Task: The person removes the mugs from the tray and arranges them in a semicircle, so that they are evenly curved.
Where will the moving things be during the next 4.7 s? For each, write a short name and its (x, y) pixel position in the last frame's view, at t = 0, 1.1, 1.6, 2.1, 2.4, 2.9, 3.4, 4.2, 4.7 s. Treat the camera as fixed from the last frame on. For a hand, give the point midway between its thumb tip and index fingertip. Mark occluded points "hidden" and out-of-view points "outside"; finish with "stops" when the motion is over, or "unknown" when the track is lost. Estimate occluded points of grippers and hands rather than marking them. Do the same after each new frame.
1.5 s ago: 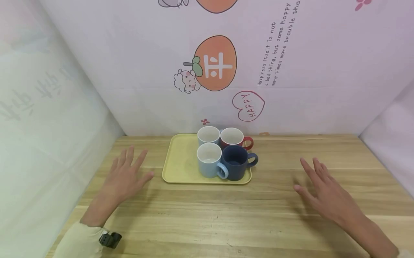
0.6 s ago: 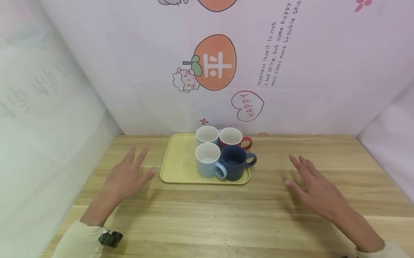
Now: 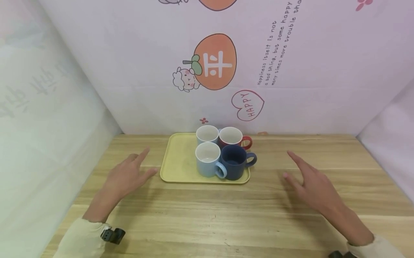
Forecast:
left hand: (156, 158) (159, 153) (161, 155) (162, 157) (163, 159) (165, 160) (166, 162) (168, 165) (168, 168)
right hand: (290, 162) (276, 159) (272, 160) (270, 155) (270, 154) (263, 153) (258, 153) (254, 155) (252, 154)

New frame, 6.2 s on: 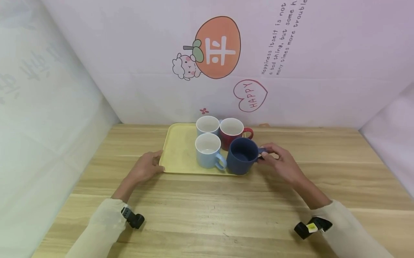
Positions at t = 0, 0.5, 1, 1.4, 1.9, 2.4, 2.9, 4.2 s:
dark blue mug: (243, 156) (246, 161) (243, 170) (242, 181) (237, 202) (231, 211) (224, 225) (220, 242)
right hand: (264, 151) (268, 158) (267, 169) (267, 181) (262, 201) (258, 213) (253, 224) (251, 249)

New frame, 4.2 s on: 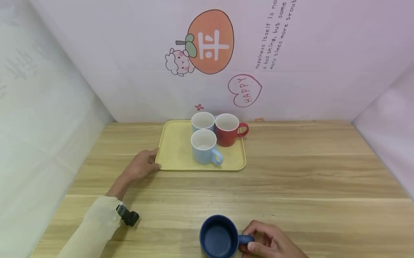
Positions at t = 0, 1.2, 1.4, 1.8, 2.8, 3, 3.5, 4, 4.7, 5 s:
right hand: (249, 242) (254, 226) (251, 215) (252, 190) (264, 145) (263, 139) (259, 126) (252, 125) (246, 125) (245, 125)

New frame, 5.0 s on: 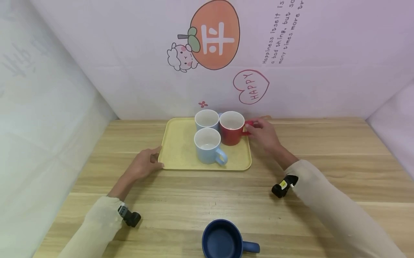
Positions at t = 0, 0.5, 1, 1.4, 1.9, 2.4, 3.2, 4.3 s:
red mug with white interior: (232, 128) (232, 128) (233, 128) (236, 130) (239, 130) (242, 132) (244, 136) (251, 149)
right hand: (251, 124) (251, 124) (253, 126) (256, 126) (260, 127) (263, 130) (266, 134) (273, 148)

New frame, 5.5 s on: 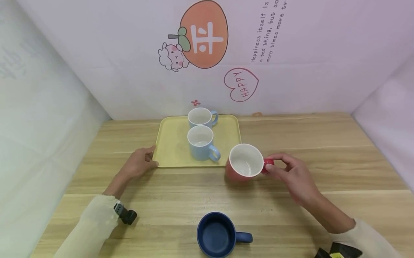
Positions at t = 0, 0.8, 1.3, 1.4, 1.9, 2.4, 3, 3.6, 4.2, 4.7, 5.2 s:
red mug with white interior: (245, 163) (241, 187) (242, 198) (242, 200) (243, 204) stops
right hand: (269, 164) (265, 186) (267, 197) (267, 199) (267, 203) (267, 206) (266, 206) (265, 205) (272, 179) (266, 170) (260, 163)

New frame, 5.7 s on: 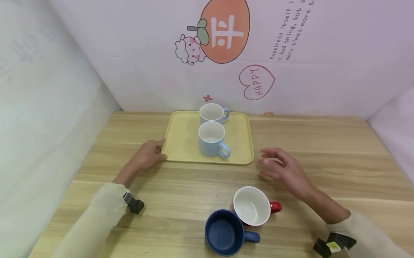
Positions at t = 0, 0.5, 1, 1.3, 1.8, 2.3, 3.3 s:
right hand: (266, 155) (260, 148) (254, 143) (247, 145) (238, 145) (232, 145) (232, 155)

